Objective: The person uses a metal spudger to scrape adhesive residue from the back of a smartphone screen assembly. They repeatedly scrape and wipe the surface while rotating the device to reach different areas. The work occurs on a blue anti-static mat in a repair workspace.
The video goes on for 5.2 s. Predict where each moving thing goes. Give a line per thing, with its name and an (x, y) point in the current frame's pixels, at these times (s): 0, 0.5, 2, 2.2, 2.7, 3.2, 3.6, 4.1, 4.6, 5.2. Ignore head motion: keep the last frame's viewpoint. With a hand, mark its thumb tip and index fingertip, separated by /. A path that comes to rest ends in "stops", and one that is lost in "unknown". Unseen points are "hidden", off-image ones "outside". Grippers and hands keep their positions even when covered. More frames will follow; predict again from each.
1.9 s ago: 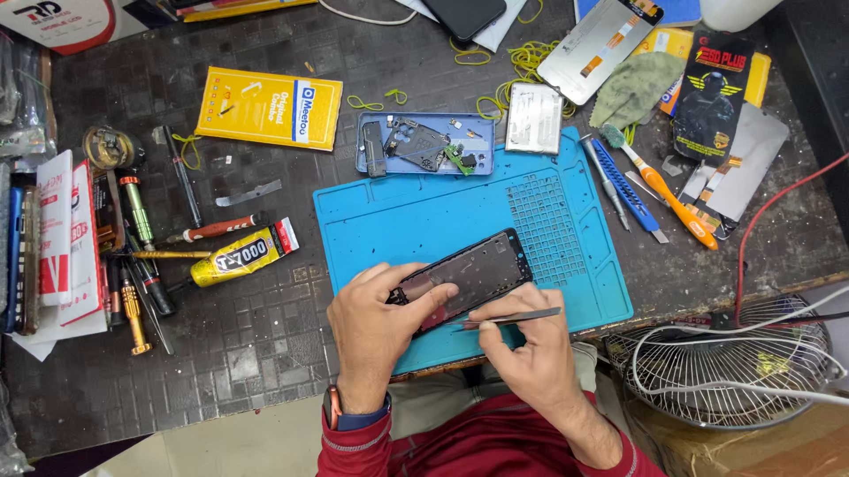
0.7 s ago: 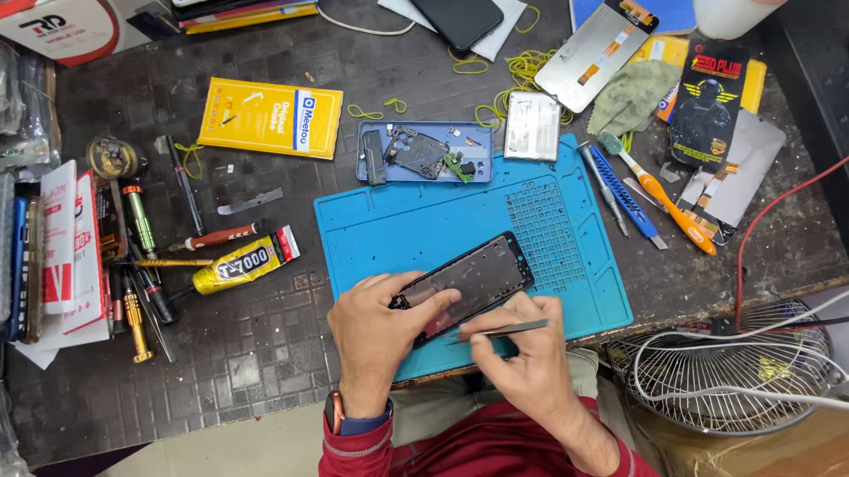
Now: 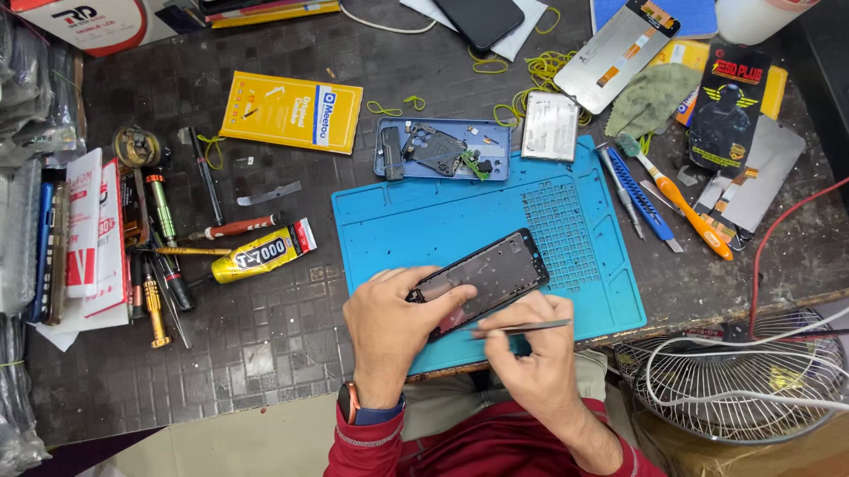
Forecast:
black smartphone screen frame: (478, 282) (479, 281) (476, 280) (475, 280) (444, 249) (432, 257) (433, 252) stops
thin metal spudger: (523, 327) (501, 330) (456, 351) (503, 343) (560, 285) (574, 298) (567, 281) (558, 283) (546, 330) (552, 309)
left hand: (470, 292)/(432, 270) (470, 288)/(433, 270) (469, 287)/(439, 278) (468, 284)/(438, 279) (417, 263)/(415, 256) (450, 288)/(429, 259) (451, 279)/(432, 258) stops
right hand: (492, 328)/(483, 323) (479, 335)/(473, 334) (460, 349)/(457, 334) (492, 334)/(488, 342) (547, 307)/(534, 310) (537, 309)/(552, 290) (528, 289)/(542, 278) (521, 290)/(532, 281) (512, 306)/(529, 299) (512, 304)/(520, 297)

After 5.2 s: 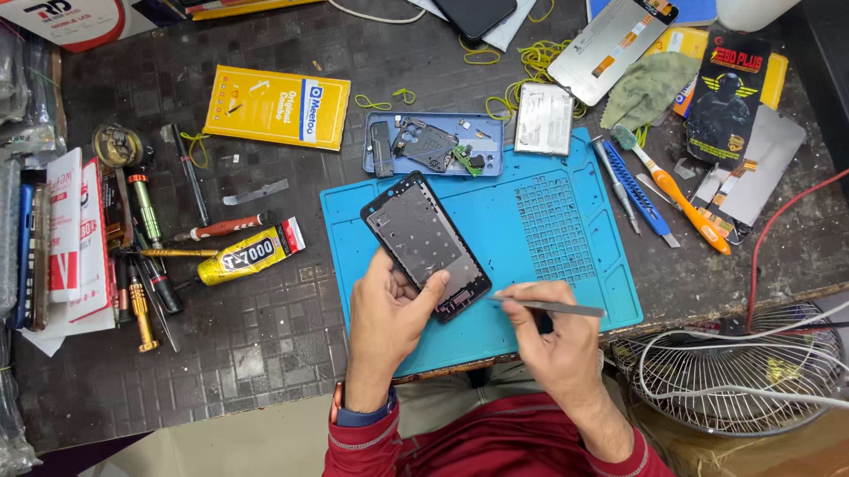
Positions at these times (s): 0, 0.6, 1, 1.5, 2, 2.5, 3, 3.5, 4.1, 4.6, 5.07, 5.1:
thin metal spudger: (547, 306) (536, 320) (520, 290) (459, 326) (455, 318) (494, 285) (451, 324) (456, 317) (453, 324) (473, 295) (468, 300) (463, 301)
left hand: (442, 274)/(425, 251) (443, 273)/(424, 247) (449, 280)/(431, 260) (445, 275)/(425, 254) (447, 278)/(423, 257) (446, 278)/(423, 255) (450, 285)/(433, 271) (451, 286)/(439, 275) stops
right hand: (506, 302)/(514, 294) (492, 309)/(508, 307) (512, 300)/(511, 287) (485, 324)/(465, 304) (475, 324)/(463, 306) (497, 299)/(494, 291) (465, 334)/(465, 316) (469, 327)/(470, 312) (465, 331)/(465, 320) (487, 308)/(489, 297) (478, 314)/(480, 298) (476, 315)/(479, 299)

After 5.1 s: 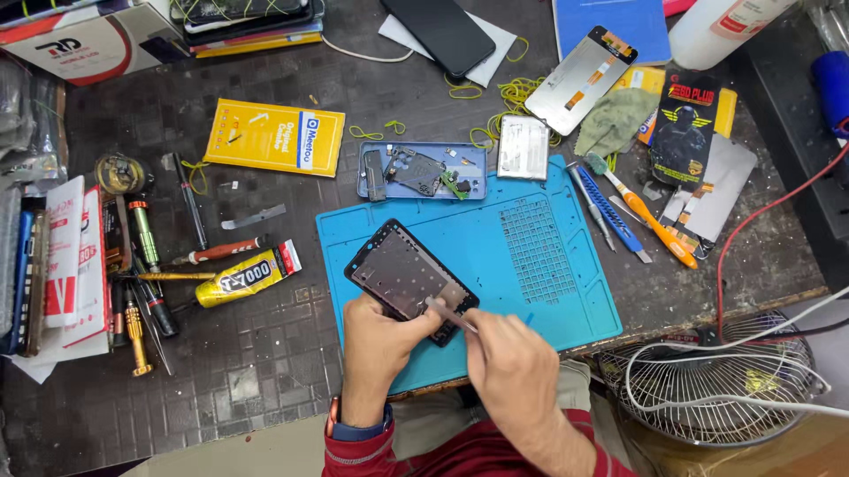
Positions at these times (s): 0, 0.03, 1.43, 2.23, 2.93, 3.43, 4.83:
thin metal spudger: (458, 321) (453, 322) (462, 316) (474, 316) (446, 336) (476, 327) (547, 313)
left hand: (440, 305)/(430, 299) (440, 305)/(430, 300) (442, 302)/(432, 300) (441, 301)/(432, 295) (441, 296)/(423, 282) (440, 296)/(421, 280) (435, 284)/(417, 273)
right hand: (468, 334)/(470, 318) (466, 336)/(469, 320) (470, 327)/(473, 317) (475, 328)/(479, 313) (472, 340)/(457, 321) (484, 326)/(475, 311) (535, 313)/(528, 310)

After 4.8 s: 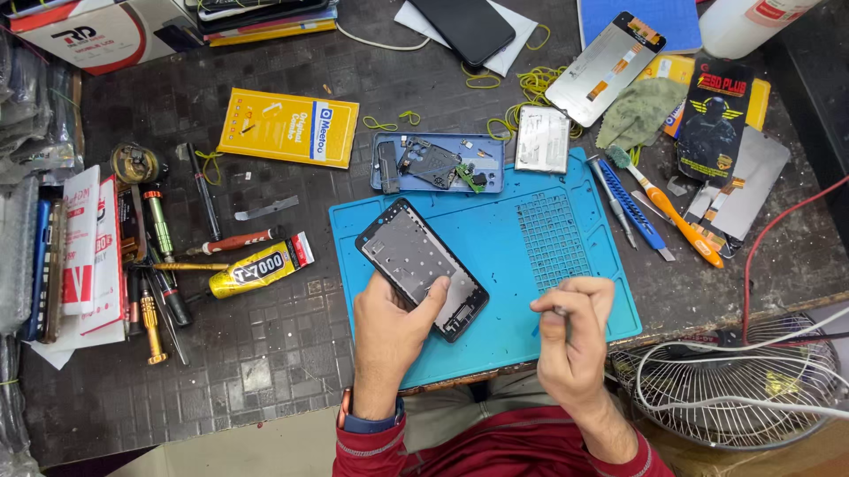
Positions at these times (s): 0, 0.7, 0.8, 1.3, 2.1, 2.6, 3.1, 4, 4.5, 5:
black smartphone screen frame: (422, 269) (416, 272) (416, 273) (417, 272) (418, 271) (424, 277) (446, 316) (444, 311) stops
thin metal spudger: (558, 310) (535, 318) (535, 318) (535, 317) (525, 354) (513, 333) (517, 317) (524, 294) (521, 293) (524, 285)
left hand: (443, 280)/(426, 268) (439, 279)/(420, 268) (438, 280)/(419, 268) (441, 281)/(421, 267) (440, 280)/(423, 270) (443, 286)/(430, 270) (454, 328)/(451, 295) (450, 322)/(450, 300) (452, 320)/(449, 296) (448, 320)/(451, 291)
right hand: (547, 310)/(539, 307) (513, 310)/(519, 304) (513, 310)/(519, 304) (514, 310)/(520, 304) (509, 327)/(503, 320) (490, 312)/(488, 300) (495, 296)/(493, 285) (503, 273)/(497, 270) (494, 269)/(499, 272) (495, 266)/(507, 269)

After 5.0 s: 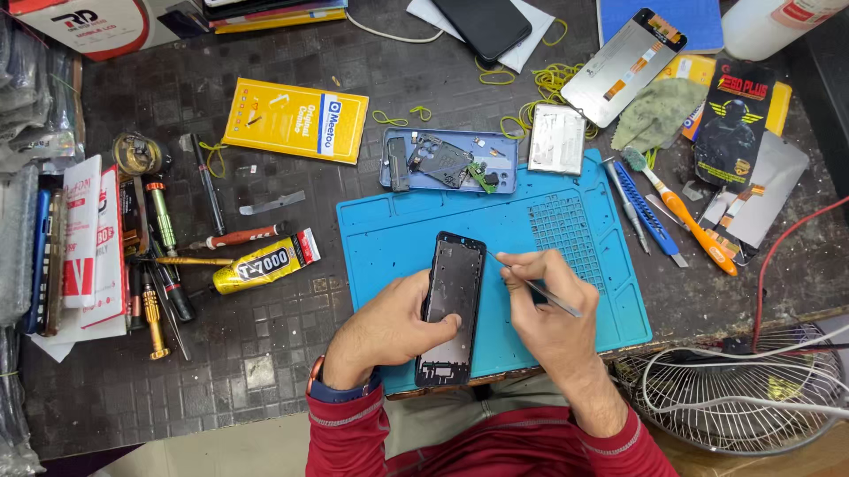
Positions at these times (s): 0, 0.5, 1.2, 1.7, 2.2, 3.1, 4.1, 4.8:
black smartphone screen frame: (451, 310) (452, 311) (451, 309) (450, 310) (451, 309) (448, 310) (440, 278) (466, 284)
thin metal spudger: (537, 289) (530, 234) (496, 219) (493, 216) (488, 223) (505, 228) (528, 227) (586, 248)
left hand: (458, 321)/(461, 291) (457, 323)/(452, 299) (458, 321)/(456, 291) (459, 320)/(457, 290) (458, 320)/(454, 291) (453, 323)/(452, 294) (438, 274)/(443, 261) (436, 299)/(420, 273)
right hand: (507, 268)/(521, 271) (512, 254)/(521, 242) (487, 247)/(498, 242) (487, 247)/(498, 246) (486, 246)/(499, 244) (491, 250)/(490, 234) (512, 228)/(512, 240) (524, 270)/(531, 250)

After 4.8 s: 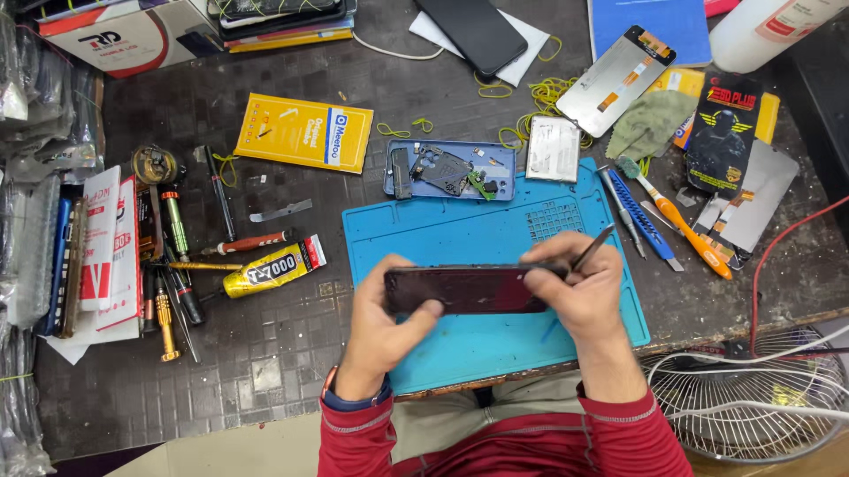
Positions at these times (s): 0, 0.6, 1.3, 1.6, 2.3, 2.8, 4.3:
black smartphone screen frame: (471, 289) (473, 267) (488, 275) (487, 281) (494, 266) (473, 290) (485, 283)
thin metal spudger: (588, 253) (617, 223) (552, 218) (550, 223) (561, 205) (540, 228) (552, 231)
left hand: (442, 304)/(426, 278) (460, 299)/(449, 276) (505, 389)/(461, 344) (543, 424)/(522, 378) (567, 456)/(546, 424) (559, 441)/(536, 424) (477, 299)/(457, 278)
right hand: (527, 275)/(534, 256) (613, 236)/(588, 232) (530, 231)/(531, 215) (528, 233)/(528, 218) (536, 222)/(535, 206) (517, 242)/(516, 226) (532, 245)/(530, 219)

